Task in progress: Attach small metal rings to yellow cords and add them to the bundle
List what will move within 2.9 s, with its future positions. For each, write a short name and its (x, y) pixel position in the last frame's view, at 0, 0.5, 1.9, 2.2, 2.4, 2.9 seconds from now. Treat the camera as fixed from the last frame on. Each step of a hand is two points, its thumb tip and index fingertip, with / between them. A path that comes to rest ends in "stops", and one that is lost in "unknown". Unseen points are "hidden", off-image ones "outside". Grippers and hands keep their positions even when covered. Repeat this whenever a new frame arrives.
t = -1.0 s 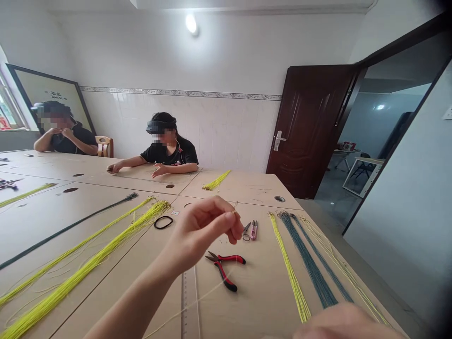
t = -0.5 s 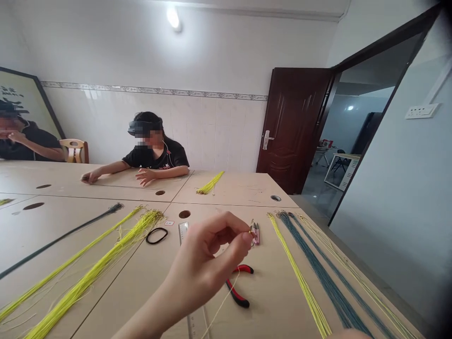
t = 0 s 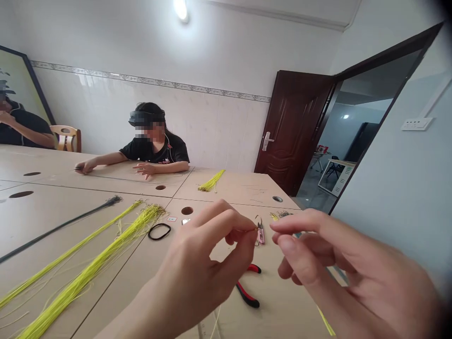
yellow cord with small gold metal fitting: (256, 227) (245, 243) (242, 267) (242, 271) (243, 271) (246, 271)
left hand: (245, 235)/(252, 245) (233, 252)/(241, 265) (241, 265)/(231, 297) (240, 258)/(231, 291) (237, 265)/(226, 303) (242, 263)/(236, 299)
right hand: (276, 234)/(270, 236) (249, 242)/(247, 262) unknown

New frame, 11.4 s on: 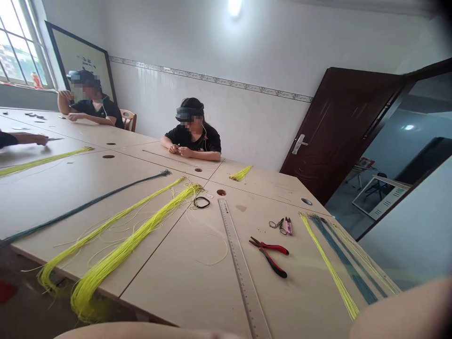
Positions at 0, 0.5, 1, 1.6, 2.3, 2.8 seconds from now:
yellow cord with small gold metal fitting: hidden hidden (384, 197) (314, 192) (311, 193) (308, 194)

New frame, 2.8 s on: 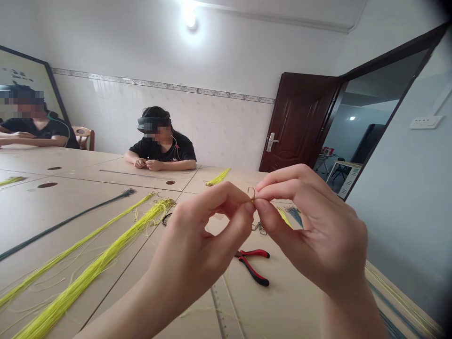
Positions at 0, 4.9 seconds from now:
yellow cord with small gold metal fitting: (253, 200) (208, 327)
clear plastic ruler: (222, 303) (272, 301)
left hand: (247, 210)/(252, 226) outside
right hand: (258, 205)/(258, 209) outside

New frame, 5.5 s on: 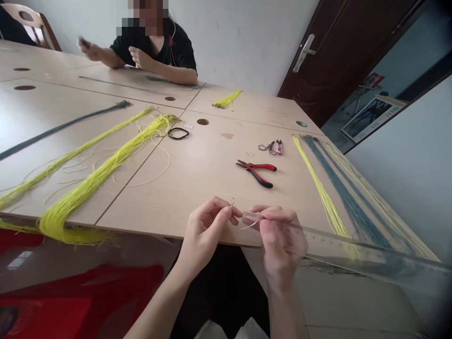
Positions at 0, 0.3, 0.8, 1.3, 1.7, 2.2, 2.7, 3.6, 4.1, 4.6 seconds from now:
yellow cord with small gold metal fitting: (232, 206) (236, 210) (241, 207) stops
clear plastic ruler: (346, 252) (307, 228) (280, 210) (276, 210) (275, 211) (271, 210) stops
left hand: (233, 206)/(236, 218) (233, 211)/(238, 220) (238, 209)/(245, 216) (238, 213)/(246, 218) (240, 212)/(245, 218) (239, 213)/(244, 219) stops
right hand: (262, 219)/(264, 218) (251, 223)/(264, 210) (255, 215)/(262, 205) (254, 219)/(262, 206) (255, 219)/(263, 207) (255, 219)/(263, 207) (252, 218)/(260, 205) stops

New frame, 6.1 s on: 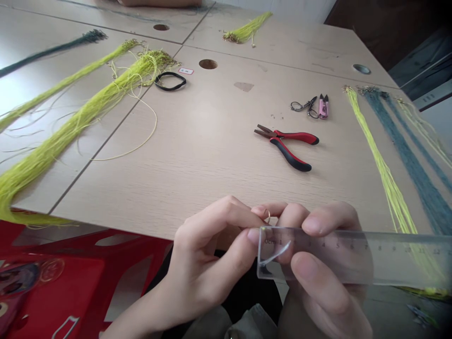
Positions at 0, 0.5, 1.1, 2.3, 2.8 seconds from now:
yellow cord with small gold metal fitting: (266, 223) (265, 223) (255, 218) (255, 225) (240, 212)
left hand: (256, 232)/(262, 247) (257, 230)/(267, 246) (251, 222)/(253, 240) (251, 231)/(250, 247) (241, 215)/(245, 229)
right hand: (299, 255)/(323, 240) (297, 252)/(322, 237) (321, 224)/(302, 250) (238, 216)/(263, 250) (265, 211)/(265, 235)

